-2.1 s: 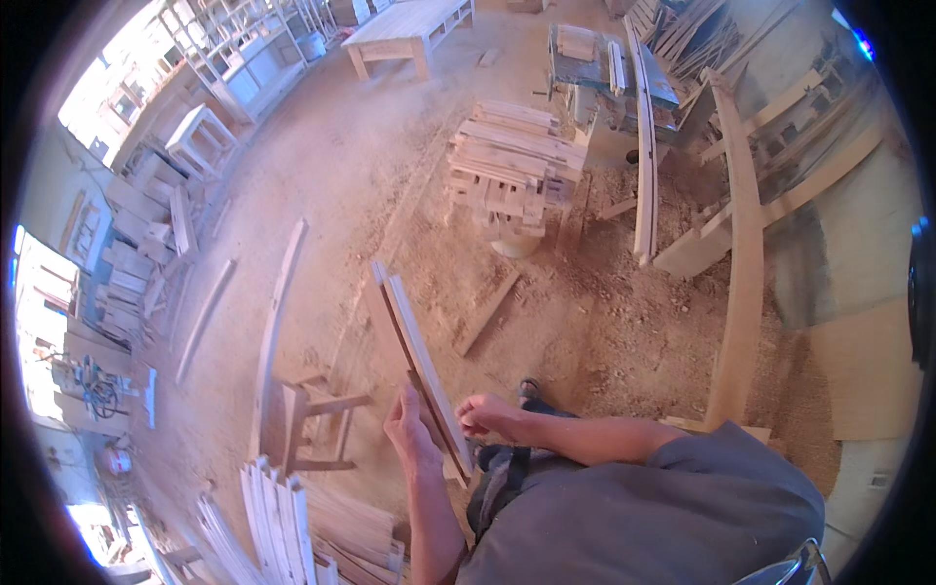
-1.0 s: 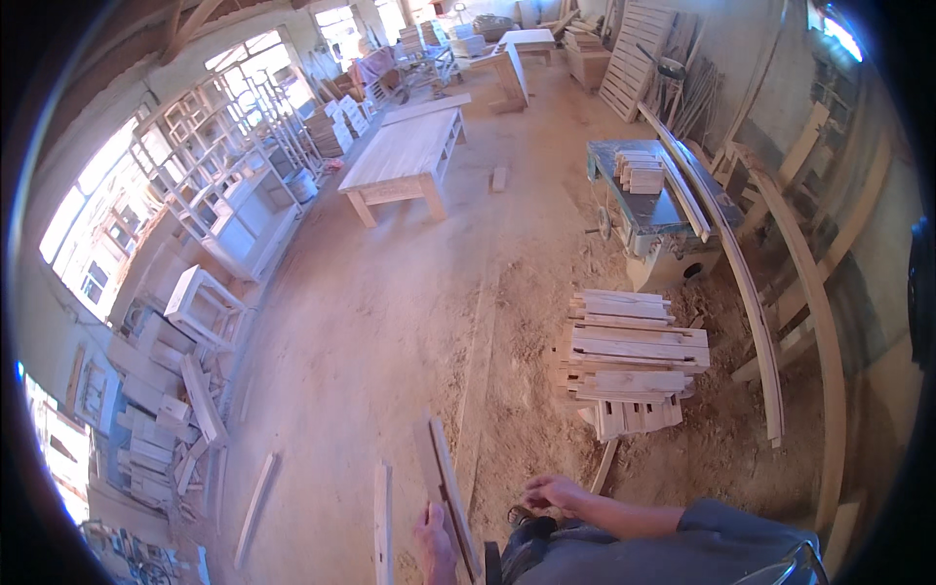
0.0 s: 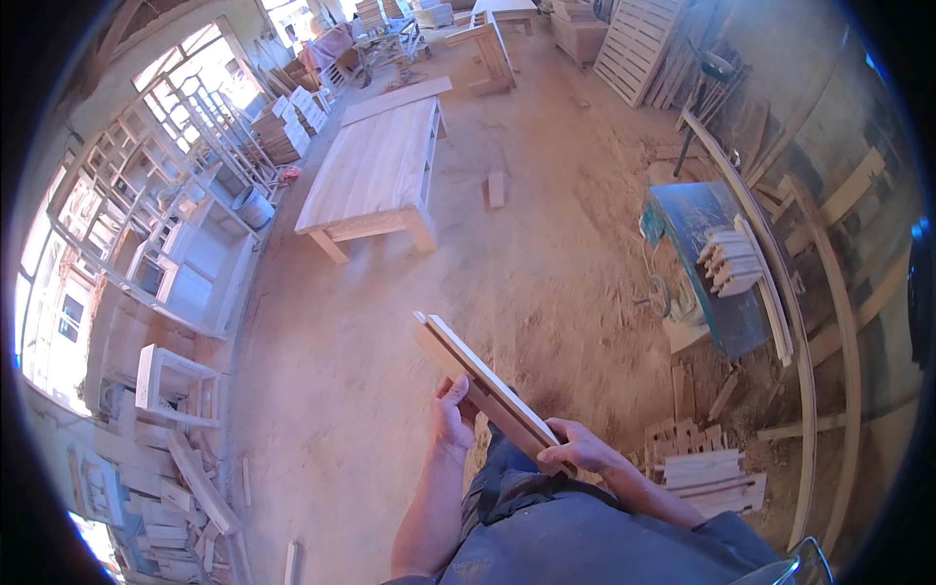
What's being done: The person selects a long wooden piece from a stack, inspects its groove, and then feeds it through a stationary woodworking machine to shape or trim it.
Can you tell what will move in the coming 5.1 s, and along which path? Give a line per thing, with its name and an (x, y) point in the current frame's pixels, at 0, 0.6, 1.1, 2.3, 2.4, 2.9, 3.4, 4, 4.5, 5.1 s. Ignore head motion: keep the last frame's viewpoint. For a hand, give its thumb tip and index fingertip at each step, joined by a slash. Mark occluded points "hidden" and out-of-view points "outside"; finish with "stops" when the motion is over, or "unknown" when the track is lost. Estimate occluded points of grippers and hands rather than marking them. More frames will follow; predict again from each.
grooved wooden piece with tenon ends: (487, 390) (499, 219) (512, 149) (503, 71) (500, 71) (492, 72) (481, 81) (478, 83) (477, 82) (470, 89)
left hand: (461, 379)/(466, 372) (453, 210)/(464, 211) (476, 141)/(477, 146) (517, 91)/(516, 98) (506, 85)/(499, 92) (493, 76)/(477, 82) (488, 80)/(469, 88) (485, 81)/(467, 86) (485, 81)/(468, 85) (478, 86)/(459, 89)
right hand: (541, 459)/(534, 439) (558, 232)/(555, 233) (565, 150)/(562, 156) (504, 72)/(499, 75) (503, 73)/(498, 74) (497, 64)/(487, 68) (503, 82)/(490, 81) (514, 84)/(502, 90) (514, 83)/(502, 88) (516, 91)/(503, 95)

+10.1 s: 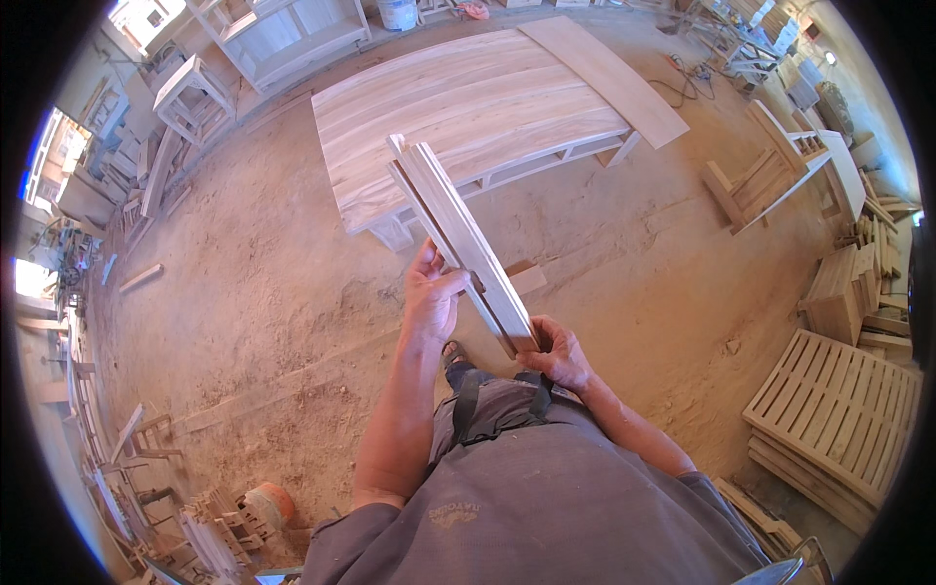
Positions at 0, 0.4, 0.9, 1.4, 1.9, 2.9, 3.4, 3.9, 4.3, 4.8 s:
grooved wooden piece with tenon ends: (462, 244) (464, 244) (466, 245) (468, 245) (467, 244) (479, 243) (509, 247) (532, 256) (542, 264) (542, 267)
left hand: (466, 276)/(455, 232) (467, 276)/(456, 232) (469, 277)/(459, 234) (471, 278)/(462, 235) (471, 278)/(463, 233) (485, 282)/(478, 234) (517, 289)/(515, 240) (543, 298)/(537, 248) (546, 310)/(549, 258) (543, 313)/(546, 256)
right hand: (518, 360)/(519, 327) (518, 360)/(519, 328) (518, 362)/(519, 331) (519, 362)/(520, 331) (517, 361)/(519, 331) (522, 363)/(519, 329) (543, 365)/(538, 335) (556, 372)/(553, 345) (557, 379)/(553, 352) (555, 381)/(547, 356)

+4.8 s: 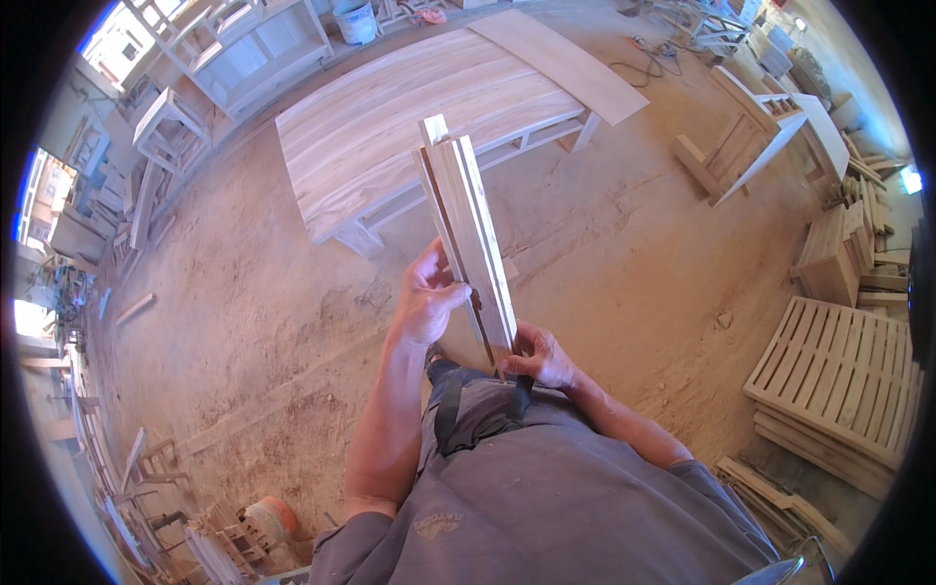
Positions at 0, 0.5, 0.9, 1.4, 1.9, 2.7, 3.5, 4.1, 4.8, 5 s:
grooved wooden piece with tenon ends: (468, 246) (463, 241) (460, 232) (418, 235) (343, 221) (248, 230) (193, 217) (139, 283) (111, 359) (102, 371)
left hand: (467, 290)/(465, 233) (464, 283)/(463, 229) (463, 275)/(461, 224) (422, 268)/(410, 222) (342, 252)/(332, 207) (258, 321)/(254, 299) (229, 263)/(225, 259) (131, 281)/(141, 274) (108, 354)/(114, 357) (98, 368)/(106, 370)
right hand: (500, 363)/(493, 338) (496, 358)/(494, 339) (494, 354)/(489, 332) (475, 343)/(463, 320) (399, 287)/(402, 258) (256, 278)/(252, 264) (193, 222)/(192, 228) (150, 274)/(155, 284) (153, 314)/(161, 318) (142, 317)/(151, 320)

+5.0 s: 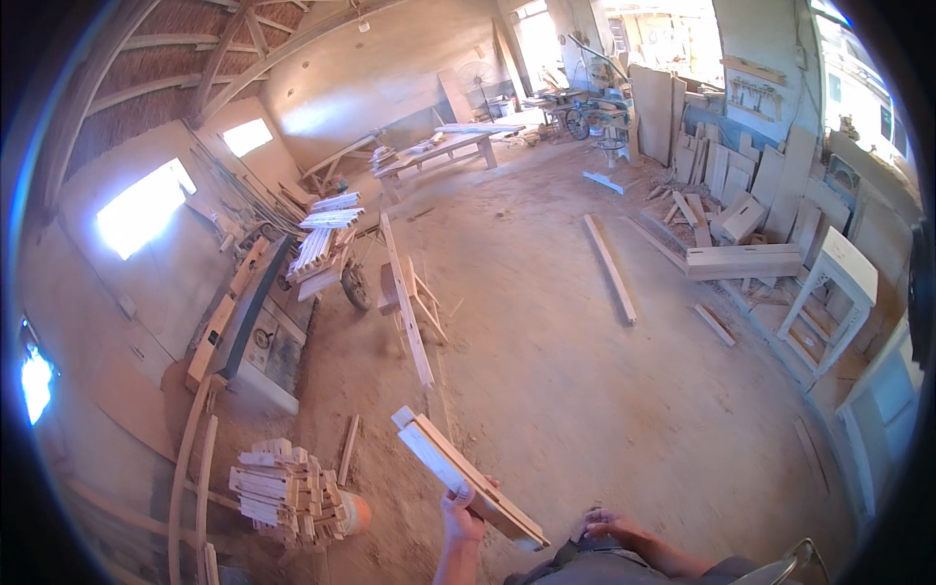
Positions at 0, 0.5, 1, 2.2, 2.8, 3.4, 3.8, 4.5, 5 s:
grooved wooden piece with tenon ends: (468, 480) (439, 376) (421, 290) (435, 265) stops
left hand: (470, 488)/(477, 477) (441, 373)/(447, 376) (429, 290)/(431, 295) (442, 251)/(445, 255) (452, 259)/(450, 258) stops
right hand: (587, 527)/(584, 520) (560, 420)/(561, 422) (546, 361)/(548, 367) (478, 310)/(475, 313) (478, 312)/(474, 312) (479, 307)/(477, 309) (480, 312)/(479, 313) stops

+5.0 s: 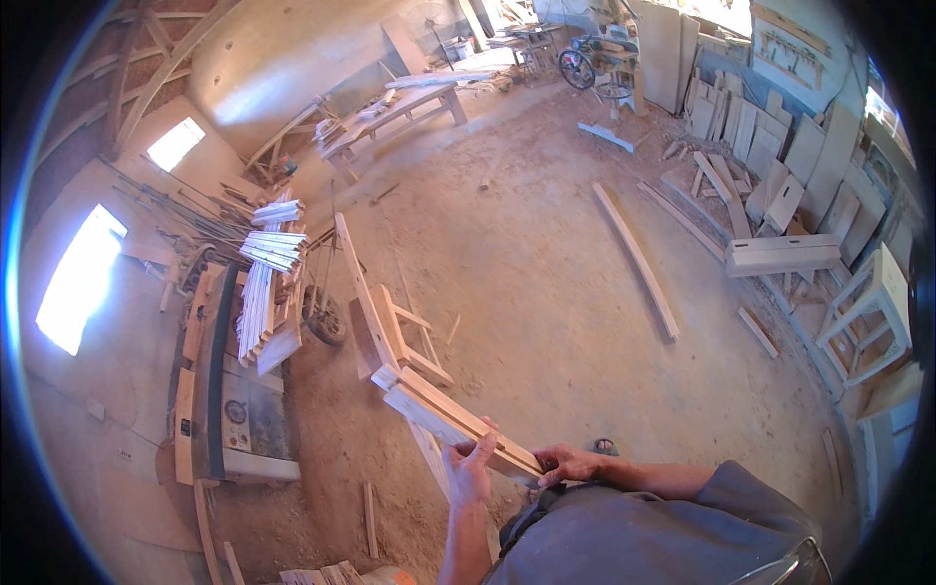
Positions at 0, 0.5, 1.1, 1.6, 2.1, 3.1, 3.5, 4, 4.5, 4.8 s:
grooved wooden piece with tenon ends: (456, 423) (456, 421) (453, 423) (452, 423) (450, 425) (466, 446) (460, 448) (451, 419) (438, 318) (425, 256)
left hand: (491, 435)/(480, 420) (492, 431)/(483, 419) (490, 433)/(480, 423) (488, 434)/(478, 425) (486, 434)/(476, 425) (476, 437)/(469, 437) (472, 439)/(469, 439) (470, 418)/(463, 417) (452, 318)/(453, 308) (429, 260)/(434, 241)
right hand: (539, 486)/(523, 468) (541, 483)/(522, 464) (541, 487)/(521, 465) (540, 486)/(519, 464) (540, 486)/(521, 465) (556, 467)/(542, 456) (554, 474)/(534, 455) (528, 464)/(519, 440) (494, 341)/(489, 345) (460, 268)/(453, 279)

